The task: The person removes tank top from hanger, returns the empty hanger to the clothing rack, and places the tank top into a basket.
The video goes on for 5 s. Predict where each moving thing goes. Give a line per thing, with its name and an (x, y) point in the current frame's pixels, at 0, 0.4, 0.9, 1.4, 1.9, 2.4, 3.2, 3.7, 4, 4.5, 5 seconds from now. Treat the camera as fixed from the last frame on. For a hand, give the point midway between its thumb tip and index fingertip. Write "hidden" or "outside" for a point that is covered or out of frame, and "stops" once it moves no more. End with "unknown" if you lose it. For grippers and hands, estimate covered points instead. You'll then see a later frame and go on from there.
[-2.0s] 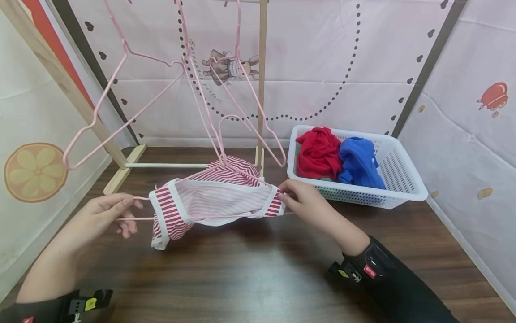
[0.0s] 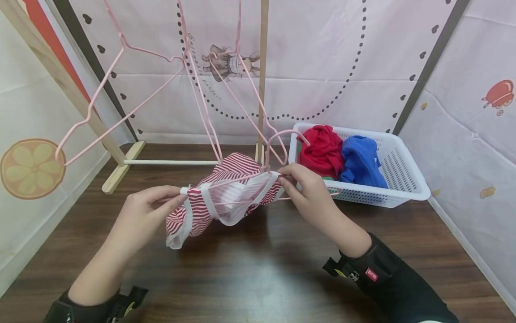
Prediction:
pink wire hanger: (263, 186) (267, 183) (271, 181) (269, 183) (267, 184) (265, 186) (241, 180) (223, 180) (212, 181) (198, 183) (191, 184)
left hand: (176, 194) (161, 186) (141, 179) (166, 182) (175, 195) (158, 199) (119, 200) (100, 203) (89, 207) (75, 207) (70, 208)
right hand: (267, 178) (277, 177) (290, 173) (284, 174) (279, 176) (275, 177) (279, 177) (282, 177) (284, 176) (288, 175) (287, 181)

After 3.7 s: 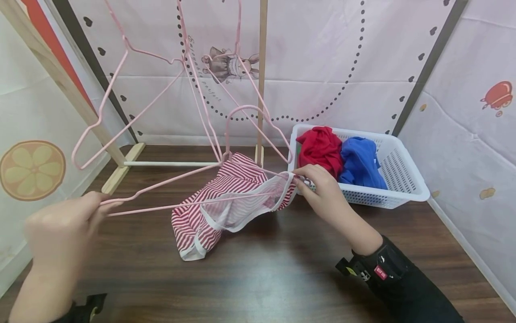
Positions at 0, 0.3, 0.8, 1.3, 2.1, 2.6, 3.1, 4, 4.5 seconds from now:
pink wire hanger: (222, 181) (211, 182) (197, 184) (190, 185) (164, 182) (145, 174) (138, 170) (131, 167) (120, 165)
left hand: (99, 204) (88, 208) (74, 208) (69, 210) (48, 221) (40, 219) (37, 219) (45, 213) (42, 211)
right hand: (281, 178) (283, 177) (288, 176) (286, 182) (279, 189) (279, 188) (277, 188) (275, 187) (267, 181)

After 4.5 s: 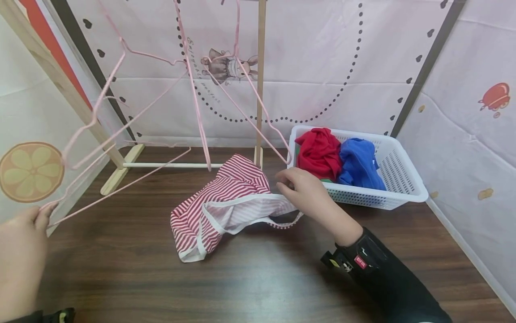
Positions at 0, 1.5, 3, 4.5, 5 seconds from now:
pink wire hanger: (119, 166) (82, 75) (93, 83) (82, 82) (82, 82)
left hand: (41, 213) (18, 150) (25, 138) (96, 179) (151, 182)
right hand: (266, 182) (255, 169) (249, 173) (239, 202) (237, 205)

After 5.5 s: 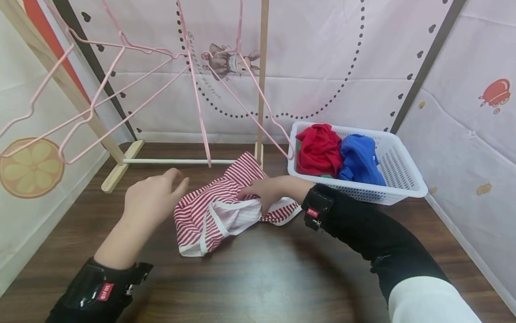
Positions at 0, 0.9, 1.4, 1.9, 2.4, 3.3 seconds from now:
red and white striped tank top: (229, 204) (232, 218) (248, 213) (268, 197) (303, 169) (369, 126)
left hand: (175, 179) (190, 183) (193, 180) (204, 175) (215, 175) (232, 174)
right hand: (241, 208) (250, 204) (259, 183) (288, 157) (322, 135) (399, 95)

